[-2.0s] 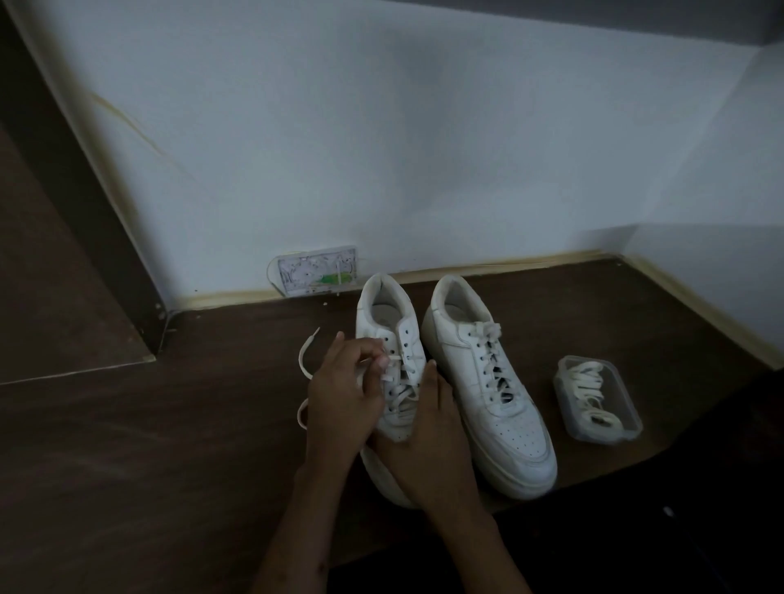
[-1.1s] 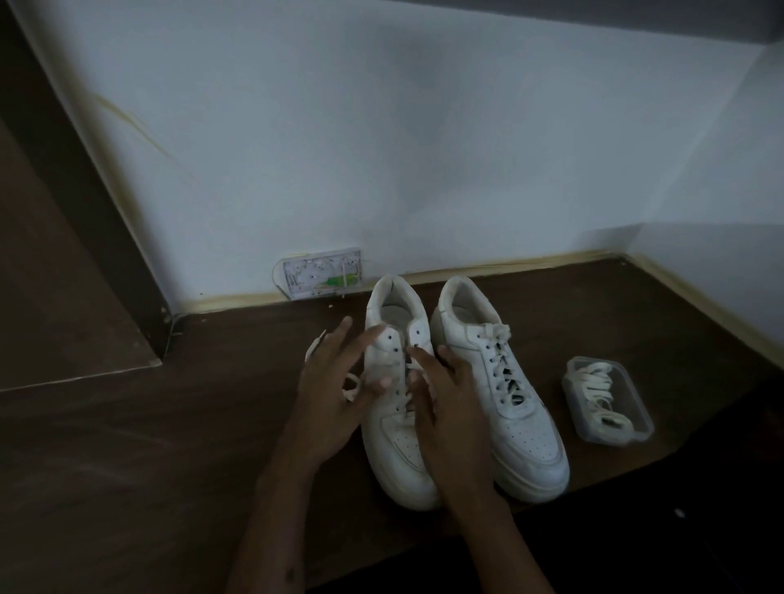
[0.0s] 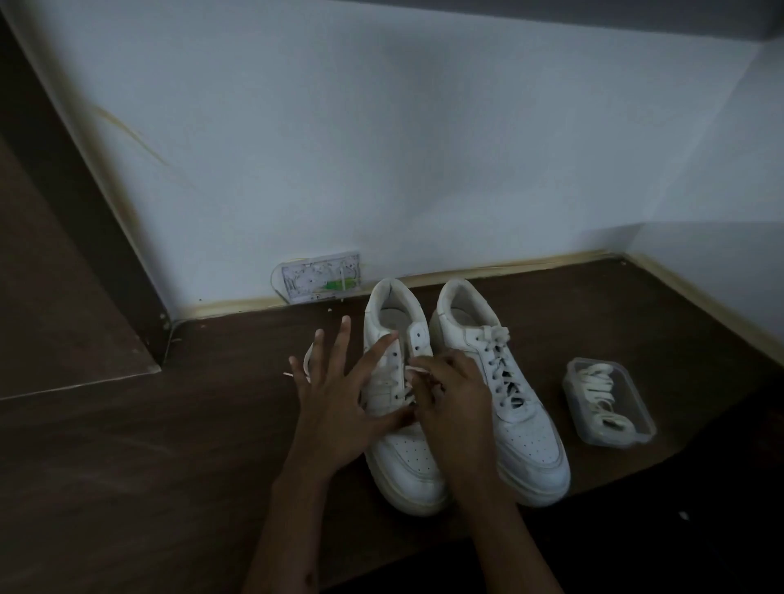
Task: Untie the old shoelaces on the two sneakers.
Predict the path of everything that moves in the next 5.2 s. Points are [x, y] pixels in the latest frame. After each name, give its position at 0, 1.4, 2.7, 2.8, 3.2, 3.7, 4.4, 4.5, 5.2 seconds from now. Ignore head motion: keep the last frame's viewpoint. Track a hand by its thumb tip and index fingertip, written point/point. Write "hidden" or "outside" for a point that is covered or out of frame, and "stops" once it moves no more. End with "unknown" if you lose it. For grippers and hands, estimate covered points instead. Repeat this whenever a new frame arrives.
left hand: [421, 410]/[390, 329] [420, 401]/[385, 328] [412, 430]/[386, 387] [413, 431]/[385, 385] [414, 432]/[386, 387] [410, 421]/[387, 384] [410, 417]/[387, 386] [410, 416]/[387, 385] [400, 407]/[384, 388]
right hand: [415, 374]/[408, 359] [436, 371]/[427, 351] [431, 353]/[437, 336] [420, 366]/[422, 353] [498, 343]/[497, 340] [433, 368]/[426, 362] [494, 354]/[495, 343] [481, 363]/[481, 340] [413, 380]/[406, 373]

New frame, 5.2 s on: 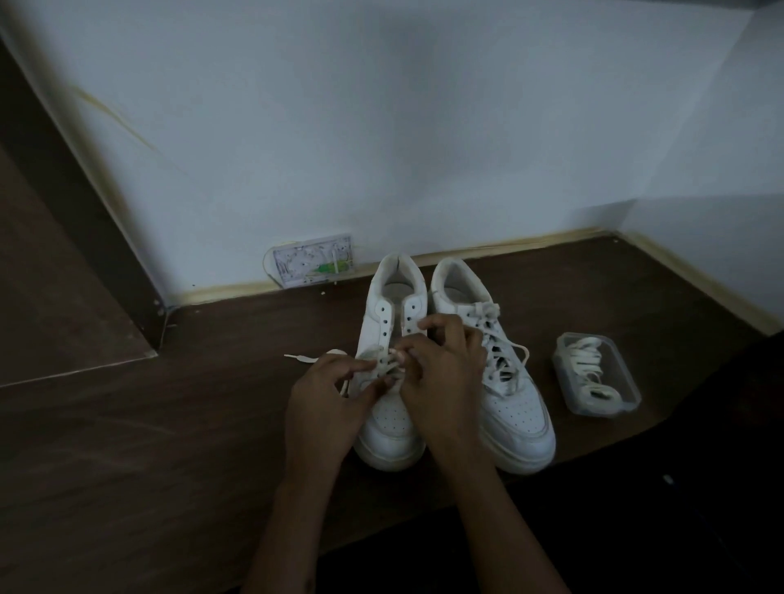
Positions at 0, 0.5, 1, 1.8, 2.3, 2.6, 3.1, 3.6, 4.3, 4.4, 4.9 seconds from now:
white shoelace: [391, 364] [392, 360] [405, 355] [407, 355] [378, 357] [387, 359] [404, 354] [402, 354] [411, 349] [418, 349] [401, 359]
right hand: [405, 357]/[398, 350] [403, 346]/[402, 331] [443, 339]/[437, 330] [449, 329]/[450, 322] [390, 336]/[405, 343] [402, 356]/[403, 336] [439, 317]/[449, 303] [431, 341]/[435, 328] [458, 318]/[463, 313] [497, 309]/[501, 315] [416, 351]/[412, 337]

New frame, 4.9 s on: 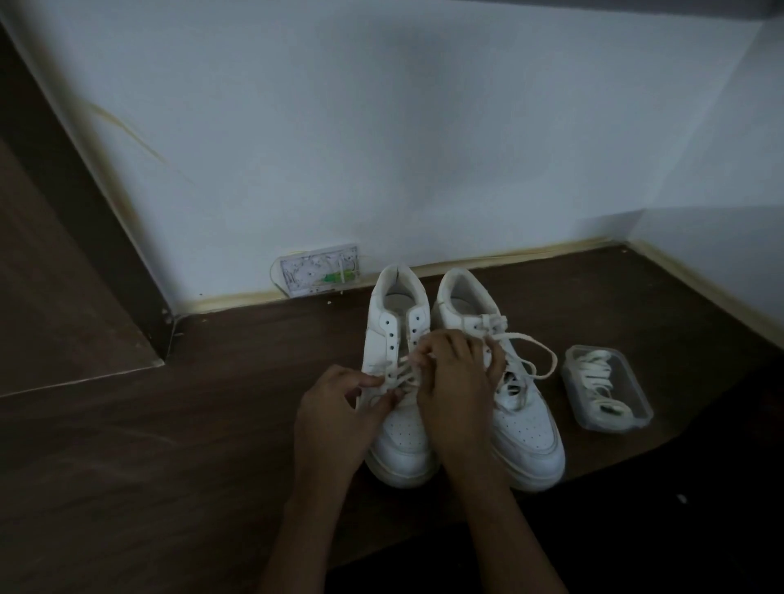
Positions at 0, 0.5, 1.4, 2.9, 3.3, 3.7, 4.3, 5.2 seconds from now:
white shoelace: [407, 371] [415, 370] [424, 368] [441, 363] [409, 368] [430, 366] [426, 366] [409, 376]
left hand: [402, 394]/[386, 380] [406, 395]/[390, 383] [404, 396]/[391, 387] [410, 364]/[411, 352] [332, 336]/[327, 328] [399, 356]/[399, 354] [400, 358]/[399, 356] [374, 351]/[383, 342]
right hand: [423, 364]/[419, 349] [438, 360]/[429, 345] [473, 334]/[466, 331] [392, 407]/[430, 355] stops

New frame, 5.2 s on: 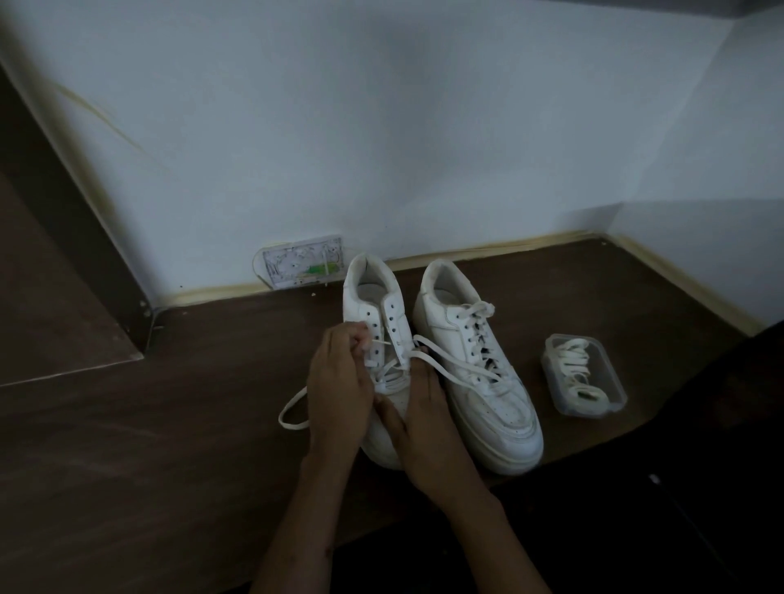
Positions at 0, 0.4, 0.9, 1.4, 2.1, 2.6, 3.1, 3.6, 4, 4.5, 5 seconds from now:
white shoelace: [392, 365] [392, 364] [383, 355] [391, 366] [380, 365] [387, 354] [385, 357] [363, 361] [384, 353] [389, 365] [368, 349]
left hand: [357, 341]/[367, 332] [355, 345]/[361, 340] [367, 356]/[371, 353] [348, 340]/[349, 326] [342, 343]/[351, 334] [354, 338]/[362, 337] [384, 354]/[386, 351] [307, 321]/[301, 316] [356, 336]/[361, 335] [382, 353]/[382, 351] [344, 336]/[340, 320]
right hand: [375, 391]/[411, 343] [375, 391]/[409, 344] [392, 352]/[401, 380] [405, 369]/[398, 364] [408, 381]/[417, 349] [409, 379]/[414, 351] [408, 379]/[409, 351] [407, 379]/[418, 346] stops

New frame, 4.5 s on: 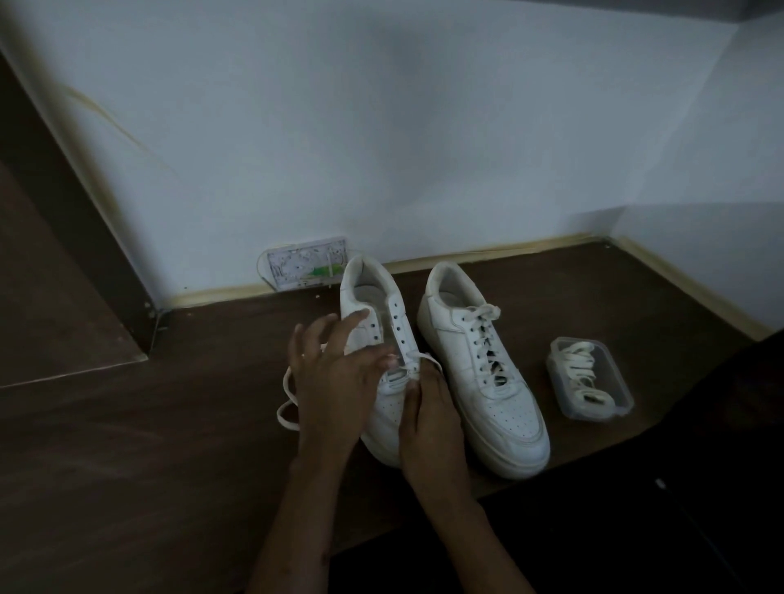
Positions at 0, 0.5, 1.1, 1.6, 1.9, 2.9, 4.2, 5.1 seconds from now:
white shoelace: [394, 367] [373, 351] [340, 370] [384, 366] [400, 357] [374, 369] [386, 360] [384, 359]
left hand: [388, 355]/[388, 353] [349, 338]/[345, 322] [322, 344]/[327, 339] [397, 406]/[386, 334] [399, 407]/[385, 332] [415, 455]/[411, 410] [406, 447]/[394, 403] [408, 445]/[395, 406]
right hand: [413, 381]/[419, 352] [413, 379]/[422, 349] [411, 380]/[421, 347] [395, 365]/[385, 358] [428, 349]/[420, 348] [421, 335]/[412, 324] [451, 326]/[455, 316] [421, 334]/[420, 318]

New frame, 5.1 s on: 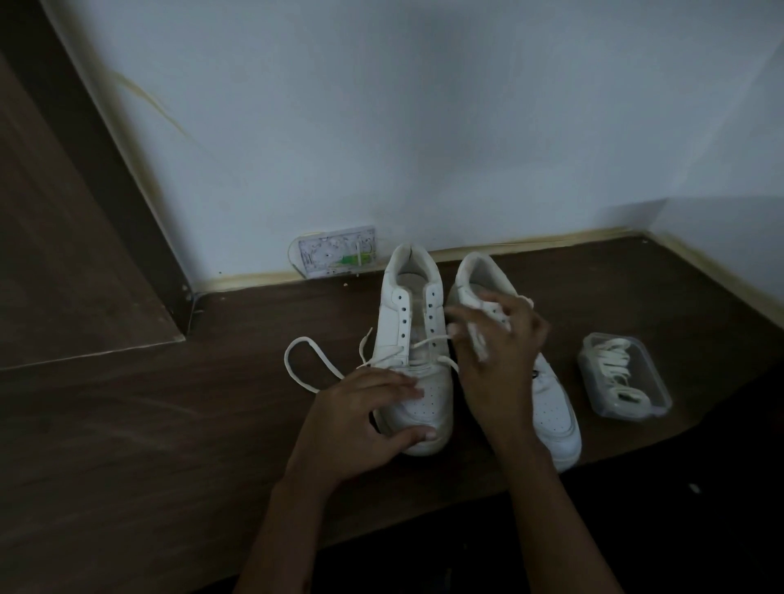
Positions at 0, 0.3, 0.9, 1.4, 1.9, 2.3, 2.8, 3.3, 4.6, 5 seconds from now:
white sneaker: [413, 350] [411, 350] [413, 349] [402, 335] stops
white shoelace: [414, 348] [410, 356] [441, 362] [400, 354] [417, 348] [418, 347] [439, 343] [415, 355] [440, 352] [419, 355]
left hand: [437, 434]/[424, 394] [436, 431]/[422, 393] [436, 430]/[432, 371] [395, 403]/[395, 368] [403, 392]/[395, 366] [401, 381]/[394, 364] [406, 386]/[394, 368] [409, 382]/[396, 367] [417, 383]/[398, 372] [420, 376]/[398, 374]
right hand: [452, 324]/[451, 308] [426, 350]/[420, 342] [500, 331]/[493, 308] [408, 350]/[413, 349] [468, 339]/[458, 333] [440, 332]/[449, 323] [556, 310]/[548, 321] [430, 344]/[420, 350] [451, 325]/[454, 313] [419, 353]/[417, 353]

